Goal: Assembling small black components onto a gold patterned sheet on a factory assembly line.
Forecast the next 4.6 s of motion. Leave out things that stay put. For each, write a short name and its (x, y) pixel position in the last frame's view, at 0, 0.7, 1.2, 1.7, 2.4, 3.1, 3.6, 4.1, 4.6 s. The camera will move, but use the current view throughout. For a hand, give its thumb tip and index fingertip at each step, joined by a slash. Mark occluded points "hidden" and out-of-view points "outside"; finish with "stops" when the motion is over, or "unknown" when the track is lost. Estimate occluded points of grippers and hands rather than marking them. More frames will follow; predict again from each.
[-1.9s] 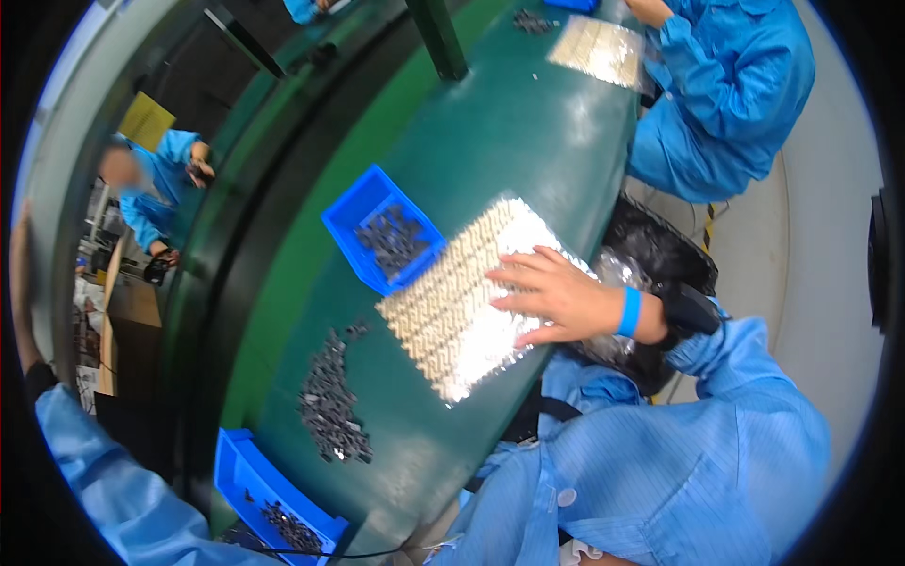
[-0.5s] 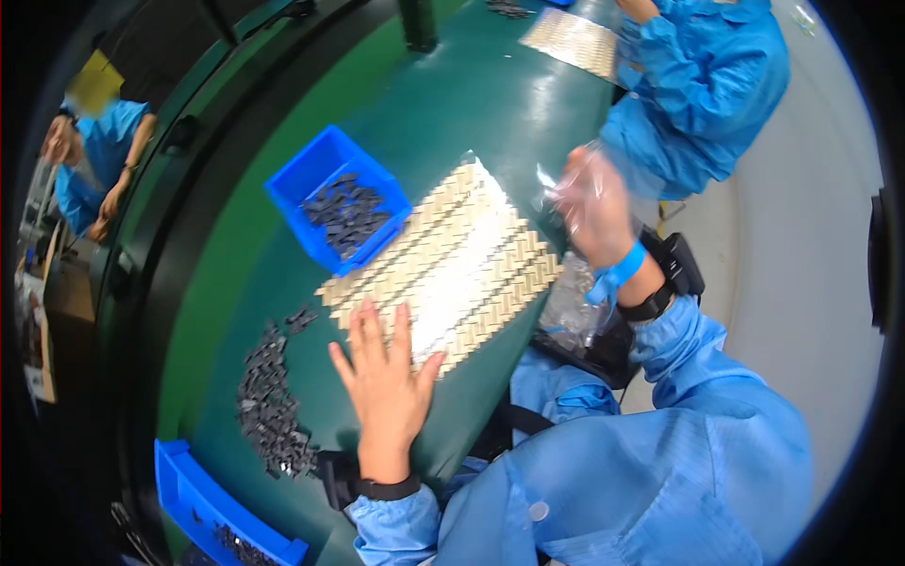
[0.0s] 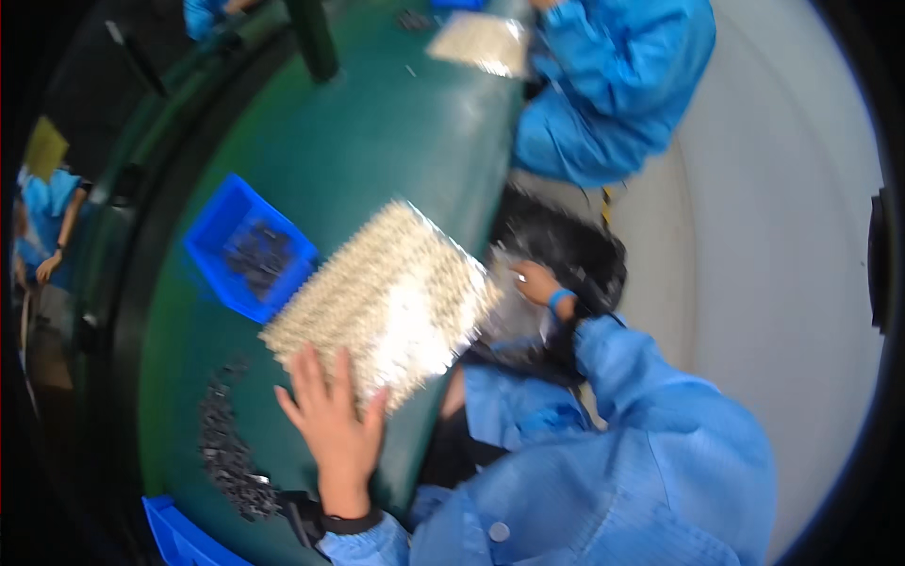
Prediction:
gold patterned sticker sheet: (385, 304) (374, 310) (364, 311) (384, 310) (370, 324) (356, 332) stops
pile of small black components: (231, 450) (231, 450) (231, 450) (231, 450) (231, 450) (231, 450) (220, 488) (237, 474) (235, 475)
left hand: (379, 401)/(341, 357) (395, 390)/(355, 355) (373, 398)/(333, 360) (382, 401)/(340, 361) (382, 405)/(338, 370) (307, 368)/(253, 344) (312, 441)/(259, 419) (305, 500)/(222, 484) (308, 494)/(242, 478)
right hand: (518, 285)/(513, 271) (459, 311)/(451, 286) (494, 371)/(484, 344) unknown

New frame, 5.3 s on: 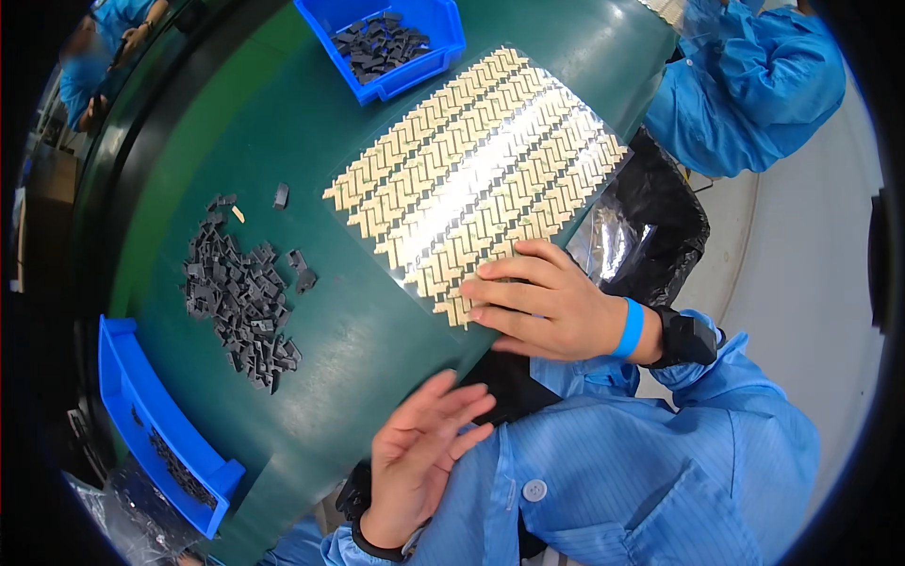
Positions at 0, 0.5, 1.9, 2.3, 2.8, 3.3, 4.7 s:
gold patterned sticker sheet: (478, 181) (474, 193) stops
small gold adhesive piece: hidden hidden (454, 343) (446, 345) (477, 368) hidden (515, 392)
left hand: (448, 426)/(446, 375) (503, 378)/(512, 345) (451, 366)/(468, 351) (445, 363)/(461, 345) (420, 417)/(465, 419) (456, 465)/(494, 453) (509, 410)/(524, 396)
right hand: (504, 344)/(486, 315) (515, 317)/(497, 300) (475, 324)/(469, 313) (464, 347)/(462, 337) (501, 369)/(496, 361) (515, 482)/(498, 470) (567, 302)/(572, 298)

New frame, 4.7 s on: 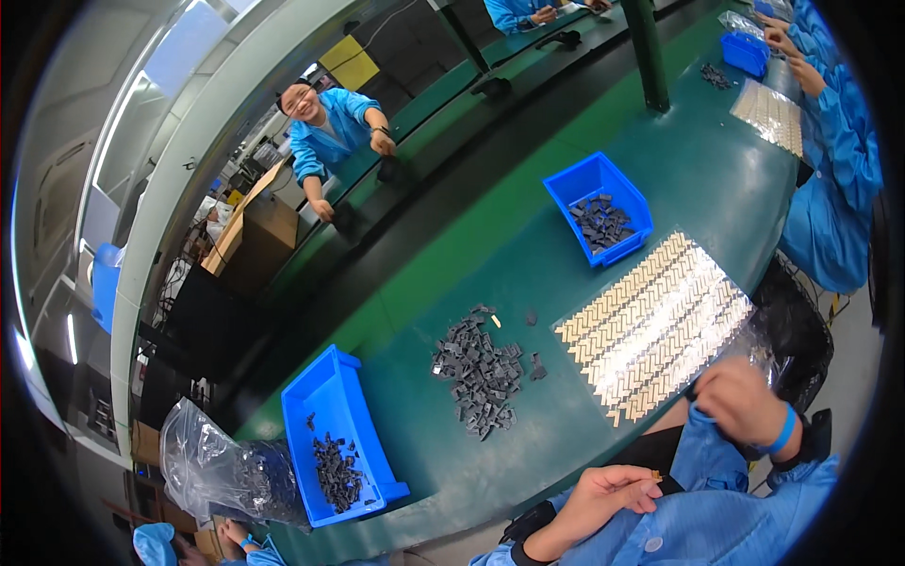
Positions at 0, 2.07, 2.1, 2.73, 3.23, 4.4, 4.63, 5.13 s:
small gold adhesive piece: (656, 477) (634, 466) (633, 467) (621, 461) (632, 465) (624, 484) (623, 488) (611, 475)
left hand: (648, 488)/(661, 482) (628, 479)/(626, 468) (627, 480)/(624, 468) (616, 473)/(616, 462) (631, 477)/(630, 464) (611, 488)/(620, 480) (610, 505)/(619, 496) (600, 492)/(599, 480)
right hand: (707, 410)/(710, 407) (645, 478)/(645, 471) (645, 479)/(645, 473) (639, 470)/(644, 460) (640, 472)/(646, 463) (747, 373)/(750, 371) (649, 475)/(652, 470) (620, 477)/(630, 471)

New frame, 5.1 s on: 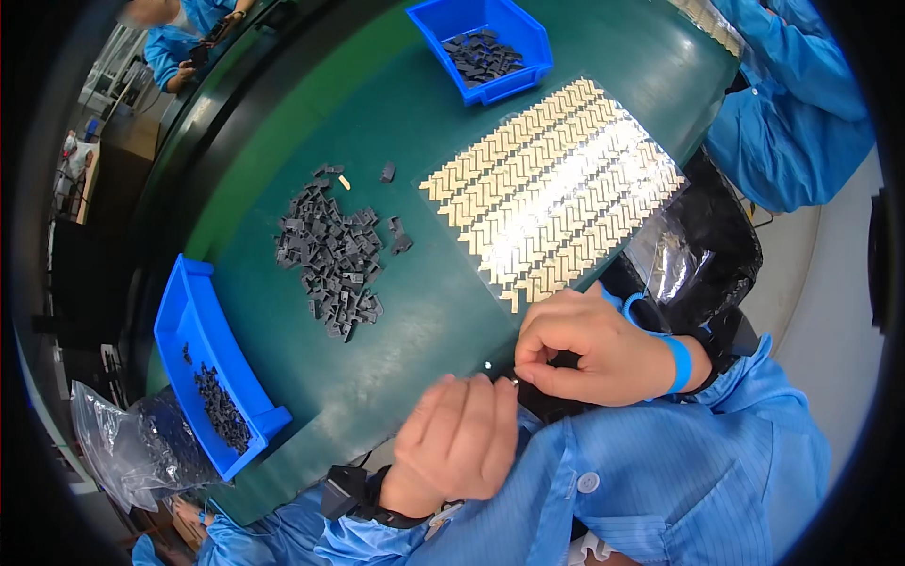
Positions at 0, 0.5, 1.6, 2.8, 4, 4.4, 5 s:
small gold adhesive piece: (515, 382) (510, 300) (503, 367) (496, 360) (488, 359) hidden hidden
small black plastic component: hidden (379, 297) (490, 351) (491, 357) (484, 355) (487, 372) (493, 399)
left hand: (504, 403)/(499, 388) (390, 314)/(374, 297) (478, 382)/(478, 345) (490, 383)/(483, 352) (474, 373)/(478, 353) (523, 372)/(527, 352) (445, 383)/(446, 357)
right hand: (527, 384)/(540, 375) (521, 317)/(527, 308) (513, 383)/(505, 337) (507, 372)/(520, 364) (497, 373)/(509, 364) (711, 142)/(718, 134) unknown

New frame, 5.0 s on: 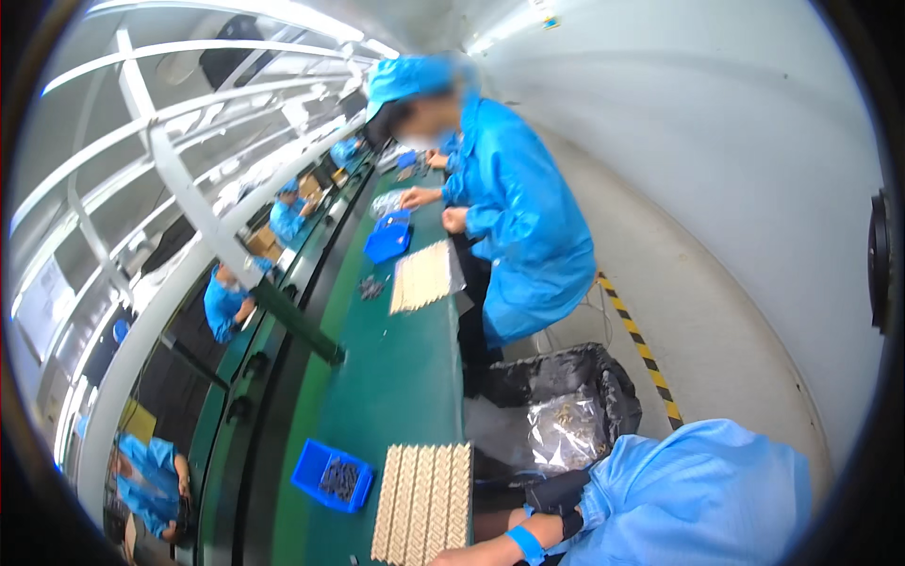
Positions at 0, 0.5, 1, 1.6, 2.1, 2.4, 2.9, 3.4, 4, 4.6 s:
right hand: (392, 406)/(396, 397) outside outside outside outside (447, 565)/(448, 554) (476, 565)/(455, 558) (481, 565)/(459, 559) (479, 564)/(458, 560) (468, 562)/(454, 557)

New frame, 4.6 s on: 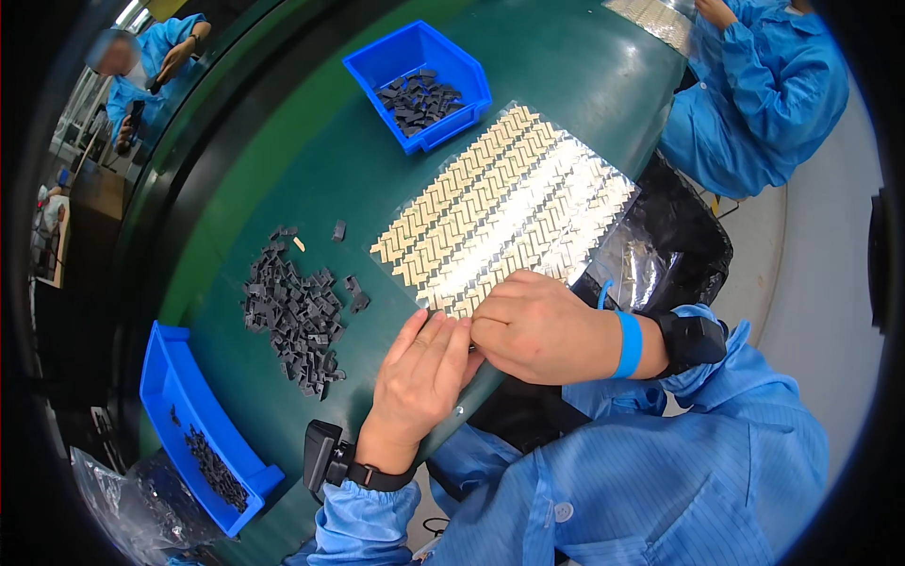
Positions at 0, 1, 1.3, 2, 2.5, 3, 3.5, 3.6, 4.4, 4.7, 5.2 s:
small gold adhesive piece: hidden (469, 416) (465, 421) (492, 406) (495, 412) (493, 410) (470, 411) (473, 410) hidden hidden hidden
left hand: (474, 354)/(465, 323) (467, 438)/(471, 418) (469, 435)/(469, 423) (489, 427)/(490, 414) (486, 430)/(500, 416) (487, 423)/(500, 408) (463, 426)/(462, 407) (465, 430)/(467, 409) (463, 453)/(457, 446) (471, 462)/(490, 468) (465, 463)/(478, 461)
right hand: (489, 354)/(482, 338) (492, 426)/(478, 404) (479, 428)/(477, 417) (511, 425)/(507, 418) (668, 238)/(677, 238) (508, 420)/(509, 405) (487, 421)/(483, 413) (486, 422)/(482, 411) (646, 251)/(648, 245) (507, 436)/(505, 424) (491, 448)/(490, 441)

